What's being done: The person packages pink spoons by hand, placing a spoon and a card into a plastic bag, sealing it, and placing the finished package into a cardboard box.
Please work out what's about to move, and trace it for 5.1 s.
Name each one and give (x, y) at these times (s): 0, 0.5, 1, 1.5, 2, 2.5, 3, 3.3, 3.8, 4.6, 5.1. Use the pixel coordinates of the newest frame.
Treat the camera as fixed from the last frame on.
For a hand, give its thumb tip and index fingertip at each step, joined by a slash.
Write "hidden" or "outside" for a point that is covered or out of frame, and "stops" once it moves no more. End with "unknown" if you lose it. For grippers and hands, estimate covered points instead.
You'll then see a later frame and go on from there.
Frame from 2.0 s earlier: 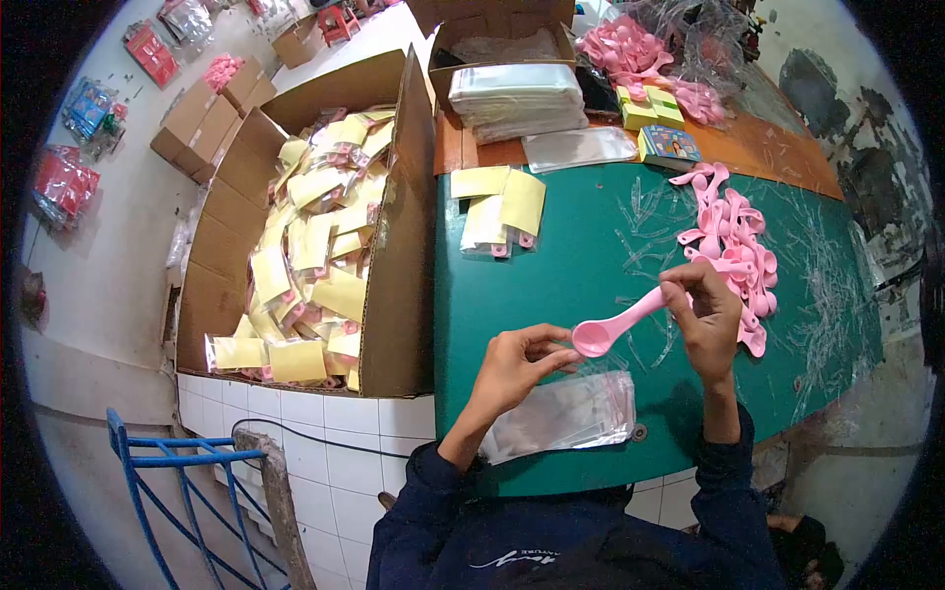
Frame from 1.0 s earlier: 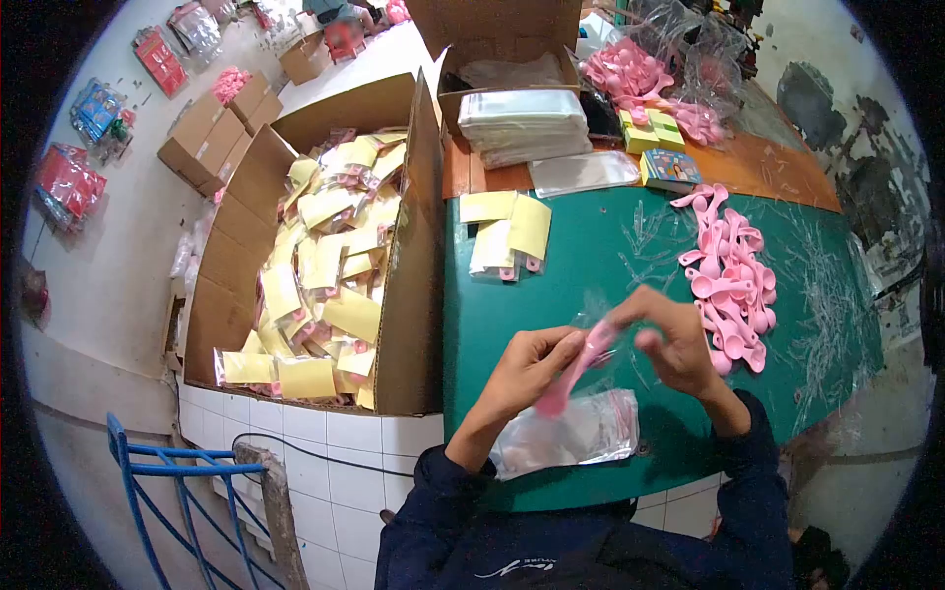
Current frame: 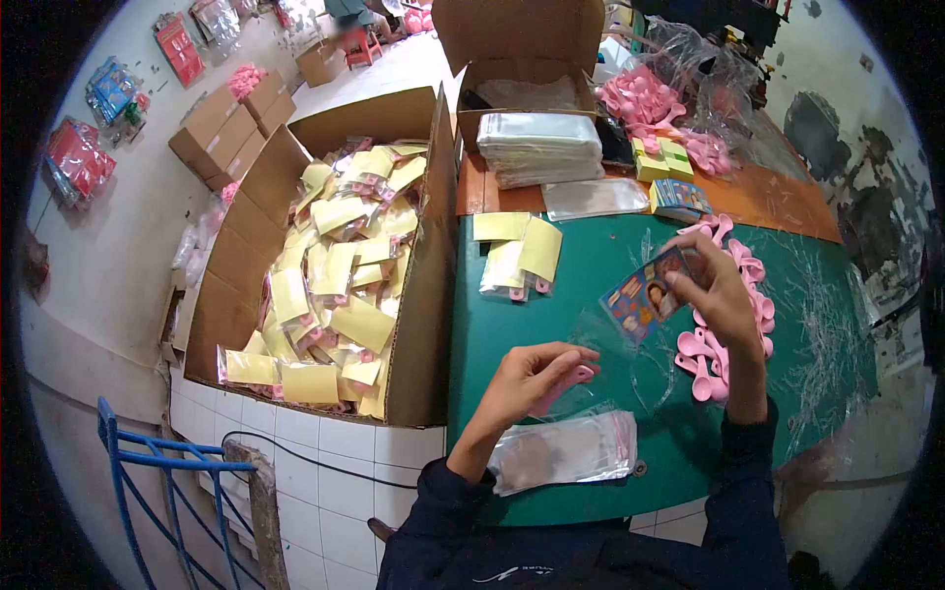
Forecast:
pink plastic spoon: (561, 386) (576, 396) (594, 365) (591, 344) (587, 341) (583, 337) (580, 334) (583, 339) (590, 343) (584, 346) (525, 283)
clear plastic bag: (579, 369) (598, 377) (604, 352) (594, 336) (579, 320) (573, 331) (570, 338) (572, 341) (576, 334) (571, 337) (513, 276)
picture card with yellow back: (647, 295) (623, 365) (597, 345) (584, 330) (578, 306) (572, 322) (568, 321) (571, 322) (576, 327) (571, 331) (512, 271)
left hand: (577, 354)/(591, 357) (595, 376)/(597, 371) (551, 367)/(543, 310) (543, 349)/(534, 311) (553, 371)/(548, 335) (552, 366)/(546, 330) (550, 362)/(564, 362) (548, 367)/(563, 364) (568, 380)/(560, 375) (562, 368)/(557, 348) (559, 355)/(560, 312)
right hand: (668, 278)/(668, 252) (640, 361)/(643, 340) (629, 353)/(646, 343) (622, 327)/(630, 319) (578, 387)/(576, 366) (559, 407)/(563, 395) (713, 275)/(720, 251) (593, 376)/(597, 351) (604, 370)/(608, 361) (599, 358)/(598, 343) (732, 253)/(709, 257)

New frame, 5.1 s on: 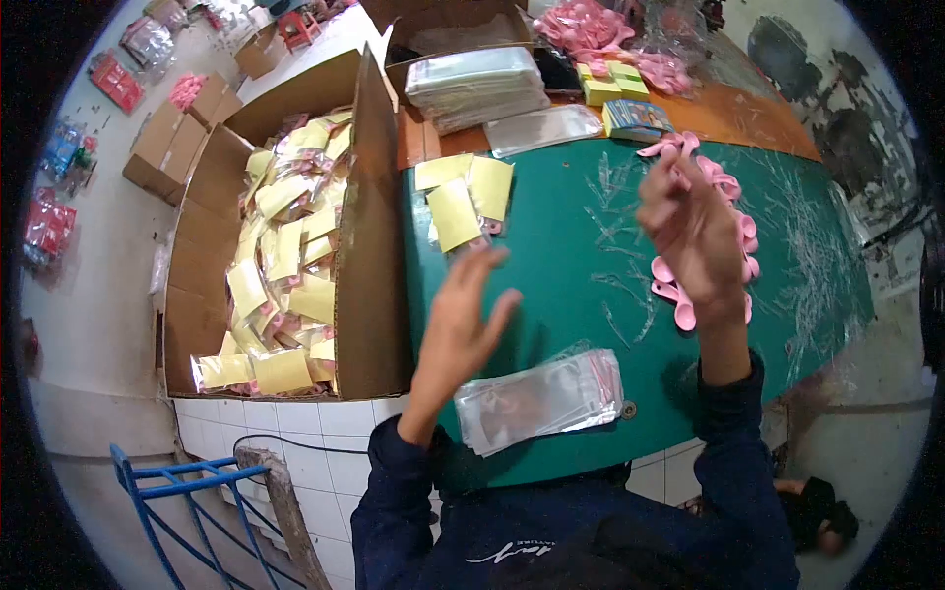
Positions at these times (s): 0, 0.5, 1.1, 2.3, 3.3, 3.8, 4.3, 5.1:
pink plastic spoon: hidden hidden (688, 301) (651, 319) (595, 369) (574, 387) (532, 373) (494, 385)
clear plastic bag: hidden hidden (549, 397) (532, 401) (536, 402) (548, 399) (539, 360) (505, 359)
left hand: (513, 298)/(505, 250) (637, 418)/(647, 372) (531, 393)/(522, 387) (546, 398)/(537, 391) (540, 401)/(537, 377) (557, 389)/(563, 354) (530, 342)/(553, 341) (489, 343)/(519, 349)
right hand: (692, 157)/(664, 164) (819, 131)/(814, 133) (681, 286)/(692, 279) (650, 326)/(658, 271) (623, 350)/(626, 333) (591, 366)/(594, 333) (593, 408)/(559, 350) (636, 108)/(642, 98)

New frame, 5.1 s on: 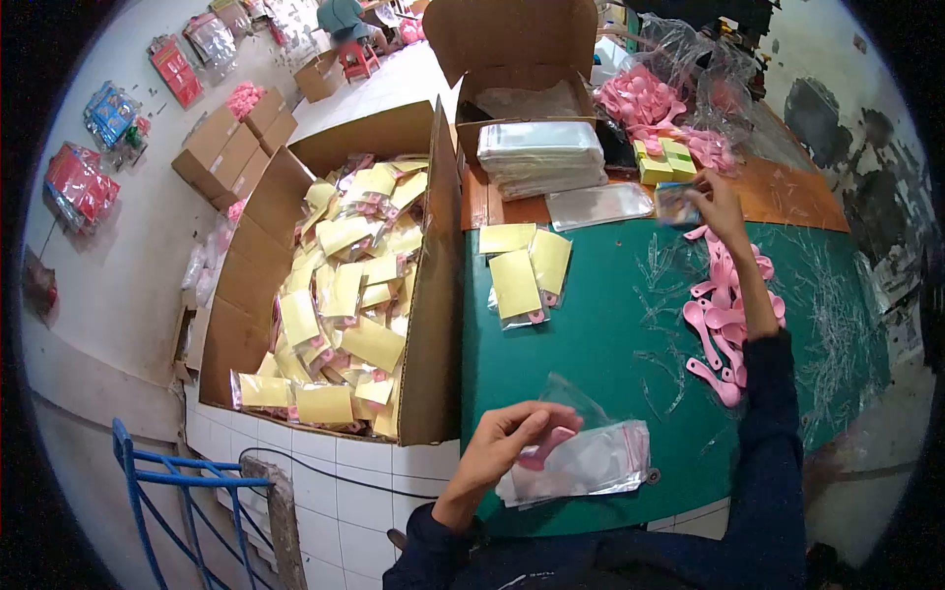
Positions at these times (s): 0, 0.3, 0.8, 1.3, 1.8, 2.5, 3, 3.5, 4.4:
pink plastic spoon: (545, 447) (553, 447) (573, 472) (587, 450) (582, 381) hidden hidden (586, 395) (586, 393)
clear plastic bag: (558, 425) (565, 433) (583, 460) (593, 435) (568, 376) (573, 384) stops
picture card with yellow back: (678, 204) (630, 395) (591, 457) (590, 433) (568, 364) (575, 373) (566, 385) stops
left hand: (548, 411)/(569, 416) (563, 411)/(581, 414) (583, 446)/(583, 399) (546, 447)/(547, 396) (546, 418)/(538, 382) (552, 432)/(548, 387) (553, 433)/(544, 385) (560, 434)/(584, 429) (566, 436)/(557, 431)
right hand: (687, 193)/(693, 184) (663, 366)/(668, 350) (604, 452)/(601, 433) (627, 429)/(631, 419) (584, 437)/(574, 402) (566, 451)/(573, 434) (573, 479)/(581, 465) (752, 346)/(762, 308) (604, 417)/(607, 412)

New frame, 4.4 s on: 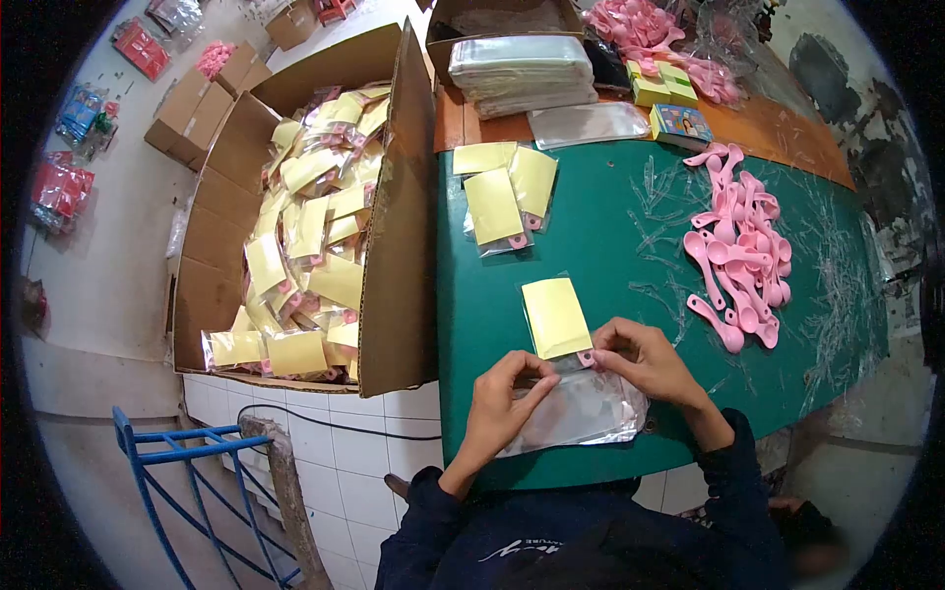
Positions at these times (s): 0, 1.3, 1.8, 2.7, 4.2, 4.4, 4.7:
pink plastic spoon: (576, 330) (534, 202) (534, 202) (534, 202) hidden hidden hidden
clear plastic bag: (557, 324) (518, 194) stops
picture card with yellow back: (555, 317) (515, 187) stops
pink plastic spoon: (716, 322) (712, 323) (702, 336) (700, 296) (596, 304) (599, 293) (552, 334)
clear plastic bag: hidden (572, 409) (567, 406) (580, 348) (571, 316) (580, 315) (563, 305)
left hand: (553, 380)/(544, 374) (580, 361)/(575, 339) (595, 382)/(591, 366) (588, 349)/(586, 348) (568, 303)/(585, 280) (568, 304)/(597, 309) (544, 284)/(579, 292)
right hand: (596, 358)/(600, 353) (712, 307)/(712, 287) (701, 342)/(699, 323) (723, 271)/(715, 249) (614, 272)/(626, 230) (616, 278)/(630, 235) (664, 128)/(645, 130)

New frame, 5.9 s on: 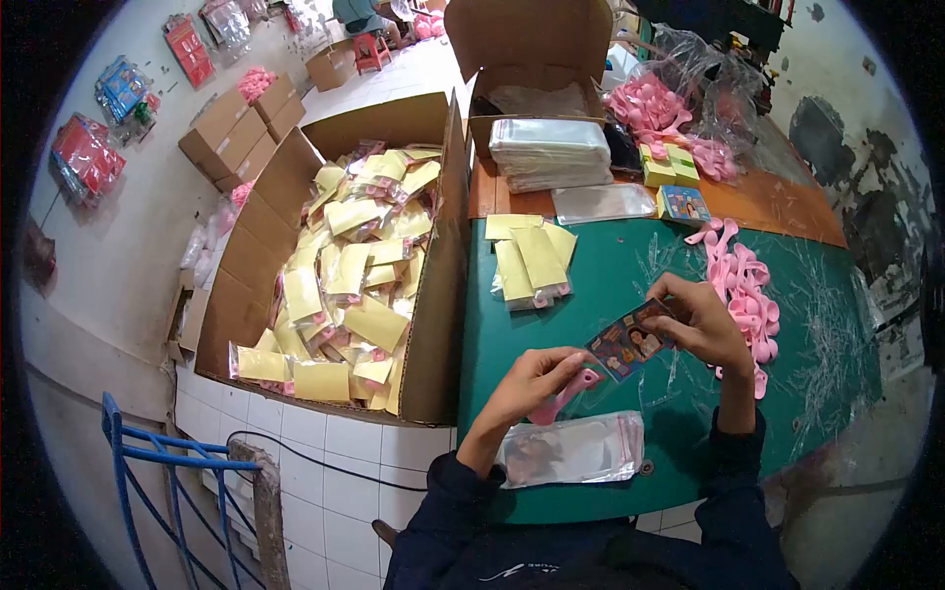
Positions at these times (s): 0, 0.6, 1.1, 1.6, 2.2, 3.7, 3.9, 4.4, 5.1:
pink plastic spoon: (564, 397) (588, 398) (581, 410) hidden hidden (582, 391) (581, 394) (579, 395) hidden
clear plastic bag: (576, 383) (595, 383) (587, 394) (563, 370) (564, 374) (561, 389) (561, 388) (559, 392) (537, 269)
picture card with yellow back: (631, 341) (596, 373) (583, 386) (563, 355) (563, 363) (562, 382) (560, 384) (559, 388) (536, 263)
left hand: (581, 356)/(592, 365) (556, 407)/(559, 346) (546, 404)/(537, 341) (545, 423)/(539, 380) (545, 418)/(545, 383) (555, 435)/(549, 428) (555, 432)/(550, 428) (554, 425)/(545, 414) (543, 332)/(533, 290)
right hand: (647, 326)/(653, 309) (619, 371)/(628, 360) (613, 385)/(611, 377) (578, 424)/(575, 403) (560, 443)/(562, 430) (595, 422)/(600, 409) (591, 416)/(596, 413) (592, 408)/(597, 394) (701, 338)/(710, 326)

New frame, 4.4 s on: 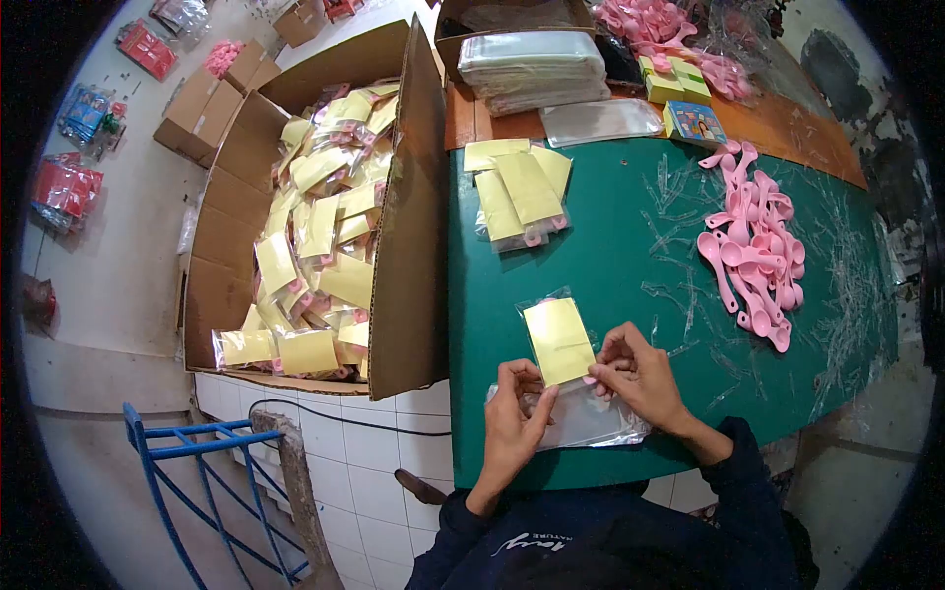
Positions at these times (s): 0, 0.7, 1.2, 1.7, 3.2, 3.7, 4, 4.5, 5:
clear plastic bag: (560, 345) (524, 202) stops
picture card with yellow back: (560, 341) (522, 196) stops
pink plastic spoon: (719, 268) (721, 269) (725, 249) (668, 370) (654, 368) (654, 357) (620, 375) (572, 397) (558, 386)
clear plastic bag: hidden (574, 415) (579, 411) (574, 414) (572, 406) (569, 405) (572, 405) (579, 384) (572, 378)
left hand: (554, 387)/(543, 375) (531, 284)/(514, 234) (605, 392)/(608, 372) (598, 386)/(602, 369) (595, 374)/(600, 358) (596, 373)/(601, 354) (597, 373)/(605, 352) (567, 359)/(591, 359) (546, 356)/(578, 354)
right hand: (597, 367)/(603, 350) (723, 281)/(732, 267) (735, 269)/(739, 255) (694, 360)/(699, 342) (698, 341)/(708, 323) (696, 335)/(710, 320) (652, 352)/(666, 333) (645, 330)/(632, 311) (719, 112)/(726, 113)

